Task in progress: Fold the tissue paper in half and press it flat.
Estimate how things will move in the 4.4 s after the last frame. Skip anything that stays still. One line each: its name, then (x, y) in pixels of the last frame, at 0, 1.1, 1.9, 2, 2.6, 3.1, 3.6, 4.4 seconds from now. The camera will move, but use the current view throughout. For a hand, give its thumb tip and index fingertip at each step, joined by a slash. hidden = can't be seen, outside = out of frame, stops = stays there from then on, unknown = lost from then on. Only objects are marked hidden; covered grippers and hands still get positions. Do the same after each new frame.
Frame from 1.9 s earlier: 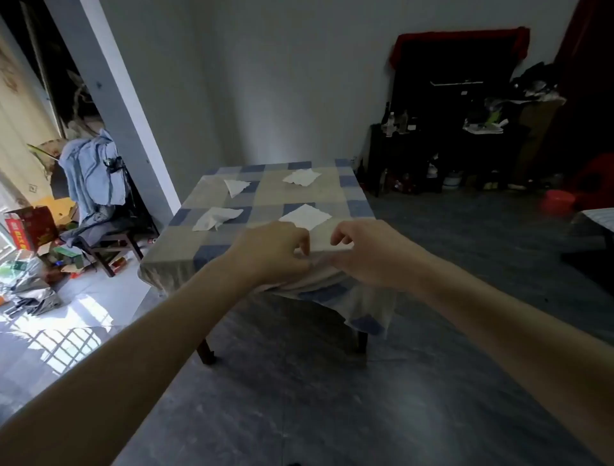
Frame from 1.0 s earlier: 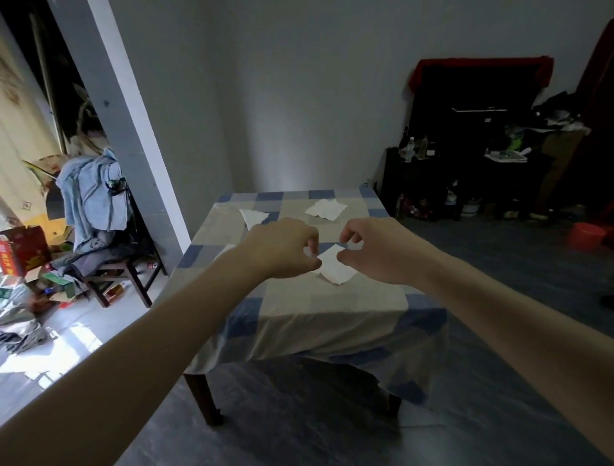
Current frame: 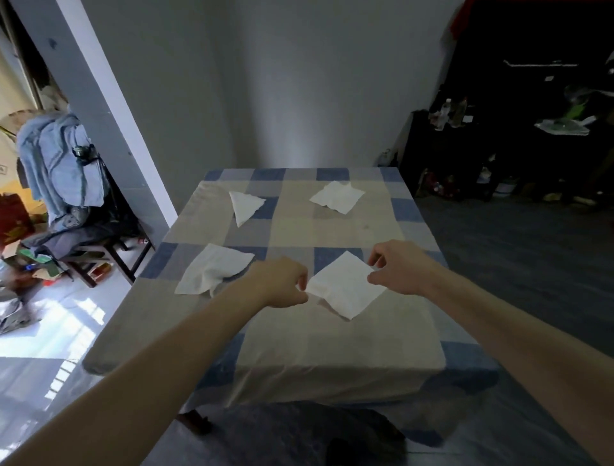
white square tissue paper: (346, 284) (350, 279) (344, 261) (340, 252) (343, 242) (346, 273) (343, 284) (345, 283)
left hand: (310, 295)/(304, 288) (322, 283)/(313, 280) (315, 250)/(322, 245) (308, 241)/(316, 235) (303, 259)/(312, 258) (320, 279)/(332, 273) (336, 272)/(331, 258) (335, 272)/(330, 255)
right hand: (368, 276)/(370, 262) (341, 307)/(349, 297) (340, 249)/(340, 242) (346, 241)/(348, 236) (380, 265)/(376, 259) (361, 268)/(355, 268) (348, 269)/(351, 260) (360, 276)/(364, 259)

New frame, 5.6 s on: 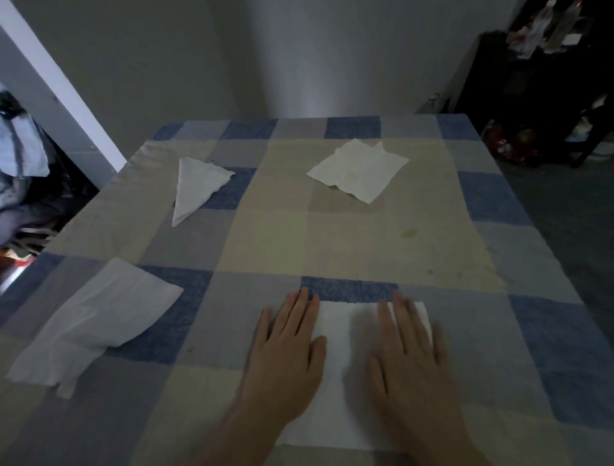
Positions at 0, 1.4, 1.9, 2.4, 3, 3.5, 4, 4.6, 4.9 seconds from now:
white square tissue paper: (347, 373) (364, 380) (368, 411) (365, 408) (368, 407) (368, 410) (363, 401) stops
left hand: (321, 335)/(315, 291) (299, 324)/(301, 323) (295, 436)/(301, 427) (283, 412)/(302, 404) (346, 415)/(368, 384) (355, 430)/(371, 392) (353, 421)/(347, 357) (349, 424)/(346, 359) (344, 422)/(326, 349)
right hand: (373, 358)/(385, 313) (413, 322)/(420, 324) (457, 440)/(450, 436) (459, 438)/(442, 423) (470, 443)/(450, 428) (360, 394)/(354, 342) (368, 404)/(385, 352) (356, 398)/(362, 348) (405, 405)/(416, 354)

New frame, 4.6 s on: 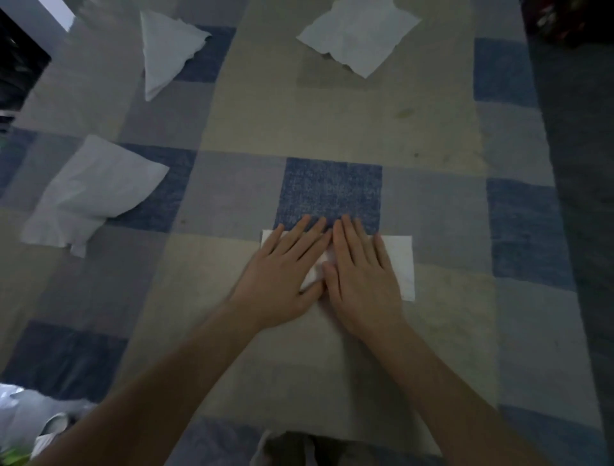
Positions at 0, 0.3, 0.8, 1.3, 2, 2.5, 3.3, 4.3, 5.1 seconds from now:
white square tissue paper: (331, 263) (334, 263) (333, 262) (340, 263) (334, 255) (380, 229) (357, 236) (364, 241) (356, 246)
left hand: (322, 276)/(325, 230) (319, 275)/(307, 221) (317, 266)/(314, 218) (318, 269)/(313, 221) (327, 269)/(340, 206) (343, 252)/(338, 254) (303, 218)/(343, 203) (339, 248)/(366, 221) (327, 243)/(348, 209)
right hand: (329, 258)/(340, 221) (370, 263)/(387, 227) (367, 260)/(386, 220) (384, 258)/(385, 240) (367, 231)/(382, 225) (411, 164)/(438, 155) (348, 259)/(347, 247) (352, 229)/(357, 208) (362, 255)/(383, 235)

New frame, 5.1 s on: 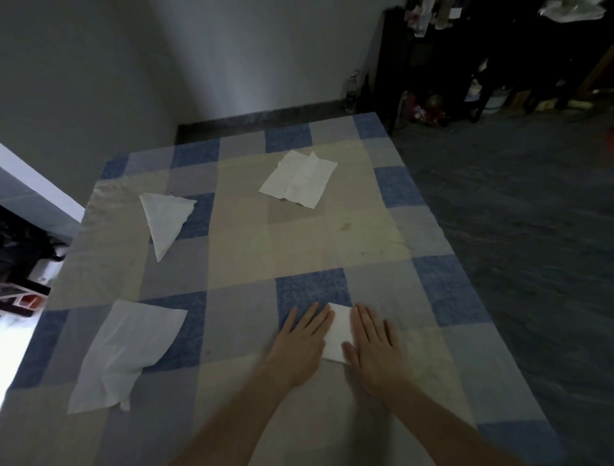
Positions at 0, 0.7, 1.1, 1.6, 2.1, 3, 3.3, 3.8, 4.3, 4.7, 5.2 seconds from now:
left hand: (322, 338)/(329, 308) (328, 371)/(322, 336) (333, 355)/(332, 332) (328, 354)/(330, 332) (341, 345)/(333, 341) unknown
right hand: (349, 340)/(359, 318) (345, 342)/(357, 306) (344, 336)/(356, 302) (343, 328)/(356, 305) (349, 340)/(355, 324) unknown

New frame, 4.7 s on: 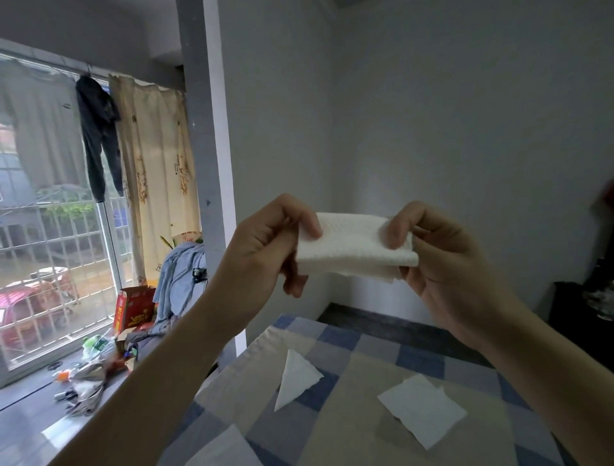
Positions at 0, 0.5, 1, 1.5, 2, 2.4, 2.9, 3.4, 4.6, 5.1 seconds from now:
white square tissue paper: (355, 245) (341, 259) (340, 306) (337, 314) (335, 322) (341, 341) (353, 293) (342, 330) (347, 348) (353, 339)
left hand: (299, 226)/(319, 237) (320, 261)/(308, 252) (319, 292)/(312, 286) (345, 299)/(331, 283) (324, 289)/(291, 310) (334, 306)/(305, 319) (330, 281)/(317, 327) (345, 281)/(335, 309) (357, 326)/(356, 325) (352, 331)/(348, 322)
right hand: (388, 244)/(396, 259) (378, 268)/(384, 289) (309, 286)/(337, 314) (322, 307)/(339, 326) (365, 313)/(383, 350) (335, 327)/(383, 354) (392, 283)/(348, 289) (336, 300)/(334, 308) (369, 386)/(379, 346) (380, 341)/(379, 345)

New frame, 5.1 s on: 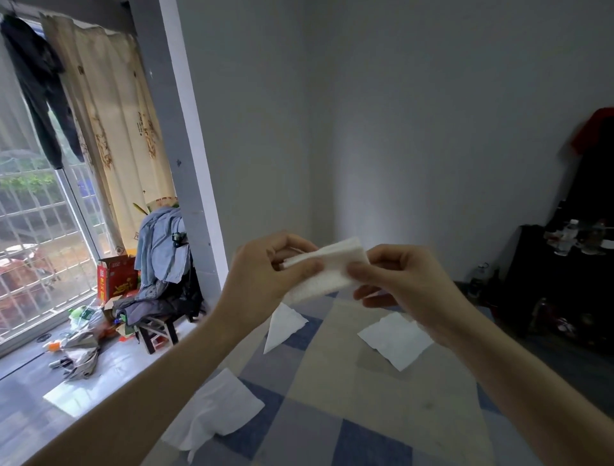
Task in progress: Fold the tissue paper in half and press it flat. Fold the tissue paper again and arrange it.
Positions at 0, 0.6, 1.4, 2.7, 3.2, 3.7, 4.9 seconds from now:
white square tissue paper: (326, 270) (350, 361) outside hidden outside stops
wrinkled white tissue paper: (213, 411) (213, 411) (213, 411) (213, 411) (213, 411) (133, 405) (179, 390)
left hand: (323, 260)/(319, 252) (304, 346)/(302, 345) (296, 375)/(293, 380) (24, 435)/(39, 409) outside (18, 399)/(28, 389) (133, 366)/(133, 370)
right hand: (349, 267)/(349, 271) (365, 362)/(368, 367) outside (148, 396)/(159, 386) (111, 437)/(110, 444) (169, 402)/(169, 406) (194, 384)/(187, 385)

